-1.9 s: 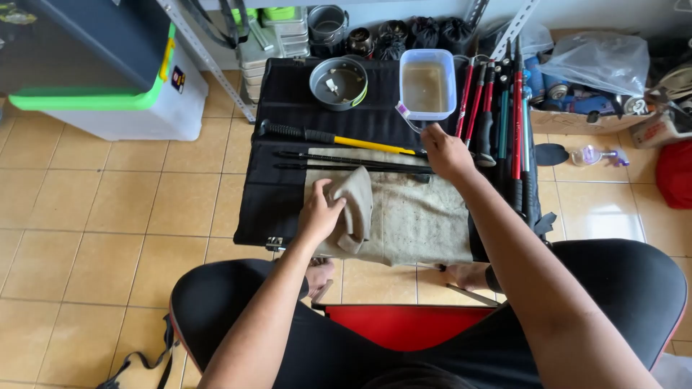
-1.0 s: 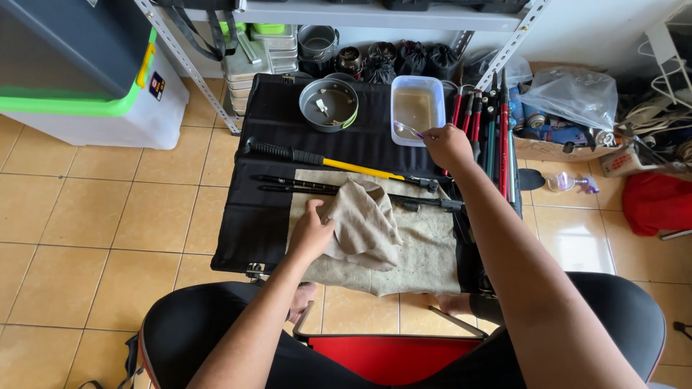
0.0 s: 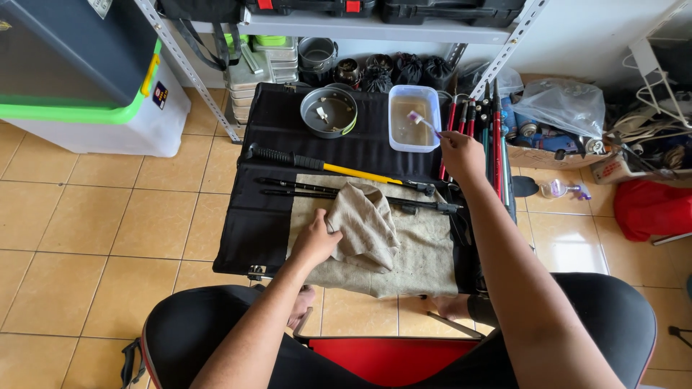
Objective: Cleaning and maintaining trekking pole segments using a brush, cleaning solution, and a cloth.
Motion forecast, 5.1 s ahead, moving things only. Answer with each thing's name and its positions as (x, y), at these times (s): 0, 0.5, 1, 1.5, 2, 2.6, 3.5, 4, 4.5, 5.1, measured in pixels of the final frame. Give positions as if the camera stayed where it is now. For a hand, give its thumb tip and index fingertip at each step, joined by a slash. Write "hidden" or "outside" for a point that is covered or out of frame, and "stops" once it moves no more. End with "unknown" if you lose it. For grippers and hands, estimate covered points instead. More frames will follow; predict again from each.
purple toothbrush: (434, 130) (429, 148) (436, 148) (431, 153) (372, 244) (421, 238) (437, 209) (479, 191) (465, 213) (448, 214)
crumpled grey-beige wiping cloth: (363, 226) (363, 226) (362, 226) (362, 227) (361, 224) (368, 240) (404, 272) (409, 258) (391, 261) (375, 261)
left hand: (342, 234)/(329, 217) (341, 231)/(328, 215) (336, 227)/(321, 215) (331, 224)/(322, 223) (335, 228)/(330, 223) (341, 257)/(330, 255) (367, 251)/(368, 244) (353, 248)/(346, 245) (323, 241)/(324, 219) (400, 218)/(411, 212)
right hand: (443, 140)/(438, 136) (435, 167)/(433, 152) (440, 162)/(438, 154) (445, 172)/(436, 165) (388, 258)/(381, 254) (414, 262)/(421, 254) (441, 230)/(436, 232) (478, 217)/(472, 220) (467, 230)/(467, 237) (454, 230)/(455, 235)

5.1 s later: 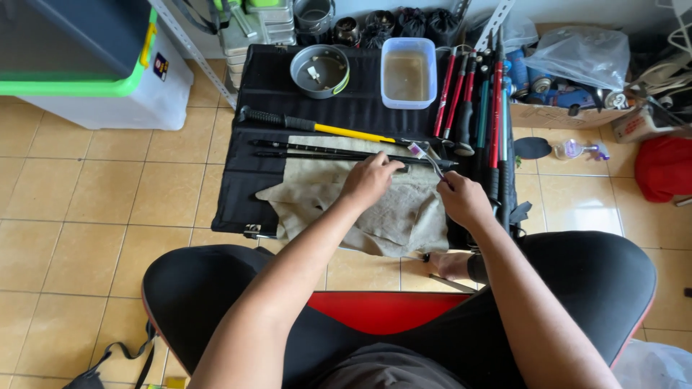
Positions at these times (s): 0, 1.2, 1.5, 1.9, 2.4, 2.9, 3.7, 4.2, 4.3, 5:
purple toothbrush: (436, 169) (402, 219) (388, 214) (387, 214) (388, 214) (378, 221) (383, 216) (390, 211) (389, 212) (381, 224)
small black pole tip cap: (402, 168) (355, 203) (359, 204) (357, 205) (358, 205) (361, 204) (355, 201) (354, 202) (354, 202) (355, 216)
left hand: (387, 174)/(399, 168) (355, 214)/(351, 197) (359, 208)/(357, 189) (358, 208)/(358, 195) (358, 212)/(360, 191) (361, 215)/(361, 195) (360, 213)/(353, 190) (356, 207)/(355, 192) (357, 209)/(356, 194) (355, 230)/(357, 207)
right hand: (441, 184)/(443, 191) (409, 233)/(407, 224) (393, 225)/(390, 220) (391, 225)/(388, 221) (392, 225)/(388, 218) (384, 232)/(379, 225) (390, 225)/(385, 218) (394, 221)/(391, 217) (391, 222)/(389, 216) (389, 230)/(382, 223)

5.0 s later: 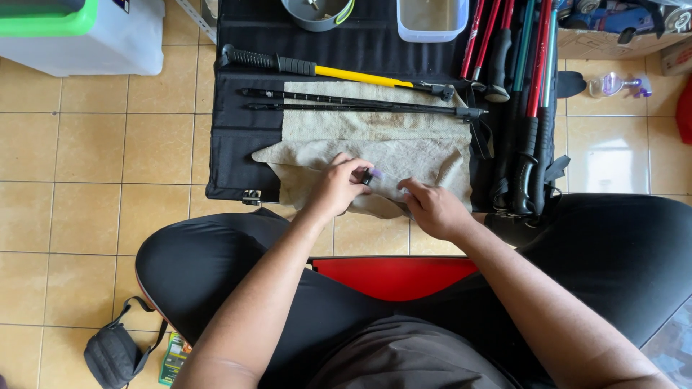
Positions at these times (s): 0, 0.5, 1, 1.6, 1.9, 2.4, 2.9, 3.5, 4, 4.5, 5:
purple toothbrush: (398, 188) (393, 190) (398, 180) (400, 180) (400, 171) (397, 178) (407, 174) (396, 181) (396, 180) (412, 167) (398, 173)
left hand: (368, 194)/(370, 168) (373, 186)/(374, 164) (379, 184)/(373, 159) (378, 183)/(375, 157) (377, 182)/(375, 155) (379, 181)/(375, 154) (375, 177)/(370, 151) (377, 180)/(375, 154) (381, 182)/(377, 154) (380, 180)/(374, 152) (381, 185)/(381, 158)
right hand: (408, 195)/(400, 186) (402, 200)/(393, 187) (409, 188)/(398, 176) (408, 189)/(399, 182) (410, 183)/(402, 169) (408, 188)/(397, 172) (415, 183)/(405, 169) (404, 188)/(397, 178) (404, 187)/(397, 179) (418, 176)/(414, 170) (406, 183)/(398, 172)

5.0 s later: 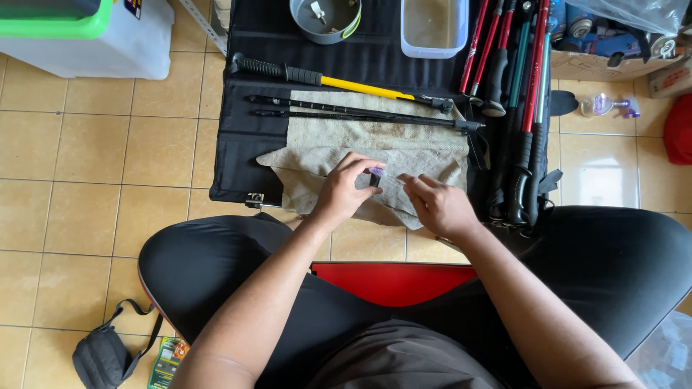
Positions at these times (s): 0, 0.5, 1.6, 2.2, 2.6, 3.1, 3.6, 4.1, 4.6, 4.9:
right hand: (406, 190)/(399, 179) (404, 193)/(397, 190) (402, 197)/(394, 193) (409, 189)/(404, 183) (407, 195)/(404, 191) (409, 192)/(404, 188) (416, 187)/(413, 184) (408, 196)/(402, 199) (410, 191)/(407, 191) (411, 190)/(406, 186)

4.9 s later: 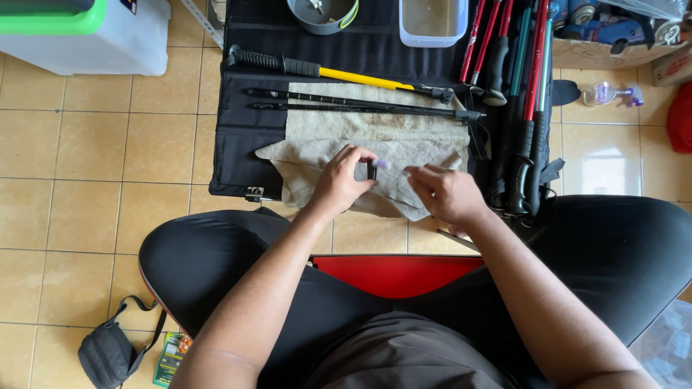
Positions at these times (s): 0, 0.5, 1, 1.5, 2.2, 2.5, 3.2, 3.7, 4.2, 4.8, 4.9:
purple toothbrush: (405, 173) (404, 171) (397, 185) (401, 173) (399, 182) (396, 185) (404, 174) (396, 185) (404, 169) (410, 164) (411, 162)
left hand: (374, 184)/(372, 159) (369, 185)/(373, 160) (378, 187)/(376, 162) (383, 184)/(381, 158) (379, 185)/(379, 159) (378, 184)/(379, 158) (378, 182)/(376, 156) (376, 182)/(378, 158) (380, 180)/(381, 154) (372, 171)/(367, 133) (372, 171)/(367, 134)
right hand: (411, 181)/(407, 177) (410, 180)/(404, 174) (403, 189)/(402, 188) (409, 180)/(404, 181) (403, 187)/(403, 188) (403, 189)/(401, 191) (407, 182)/(406, 182) (401, 191)/(396, 187) (408, 177)/(406, 173) (414, 172)/(409, 162) (416, 171)/(412, 163)

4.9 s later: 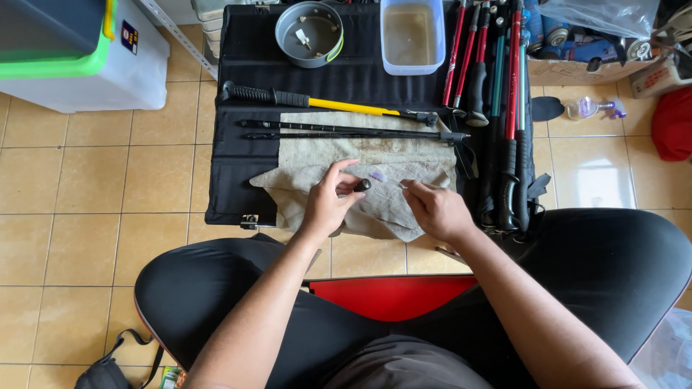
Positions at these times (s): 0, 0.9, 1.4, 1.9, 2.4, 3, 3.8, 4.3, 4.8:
purple toothbrush: (400, 185) (392, 195) (387, 197) (390, 196) (391, 194) (390, 198) (392, 200) (390, 199) (393, 192)
small black pole tip cap: (362, 186) (363, 189) (361, 185) (359, 182) (372, 189) (371, 187) (375, 196) (366, 189) (364, 187)
left hand: (363, 196)/(356, 160) (364, 198)/(352, 184) (365, 195)/(348, 180) (362, 189)/(346, 177) (374, 196)/(360, 185) (373, 199)/(359, 186) (379, 204)/(367, 193) (370, 196)/(359, 187) (367, 194)/(357, 185)
right hand: (406, 194)/(402, 186) (398, 202)/(396, 205) (392, 209)/(391, 210) (394, 207)/(390, 201) (397, 209)/(389, 187) (393, 213)/(385, 188) (394, 212)/(392, 186) (392, 215)/(388, 187) (395, 210)/(391, 181)

